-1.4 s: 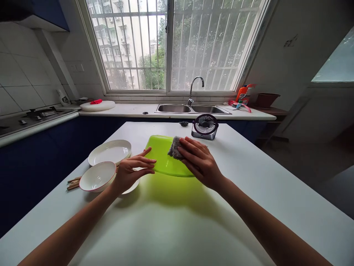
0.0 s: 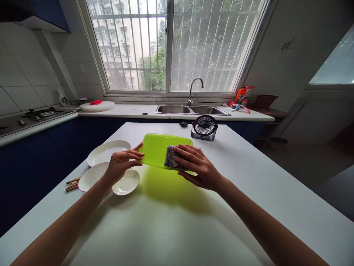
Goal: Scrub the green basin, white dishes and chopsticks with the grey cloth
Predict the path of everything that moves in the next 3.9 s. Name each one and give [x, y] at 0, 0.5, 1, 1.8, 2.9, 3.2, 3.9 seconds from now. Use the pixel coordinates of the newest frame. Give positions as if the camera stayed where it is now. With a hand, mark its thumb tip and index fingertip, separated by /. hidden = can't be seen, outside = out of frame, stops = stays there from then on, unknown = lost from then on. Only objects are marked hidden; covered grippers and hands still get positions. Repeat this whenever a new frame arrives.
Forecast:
grey cloth: [175, 157] [176, 157] [174, 159] [179, 147] [176, 158] [184, 146] [175, 165]
left hand: [143, 163]/[140, 160] [139, 162]/[138, 158] [155, 173]/[160, 166] [154, 172]/[156, 170] [147, 167]/[145, 164] [145, 167]/[143, 163] [143, 170]/[144, 167]
right hand: [180, 171]/[173, 158] [181, 169]/[173, 159] [176, 170]/[168, 160] [187, 159]/[182, 143] [185, 167]/[172, 157] [192, 157]/[185, 144] [179, 178]/[172, 168]

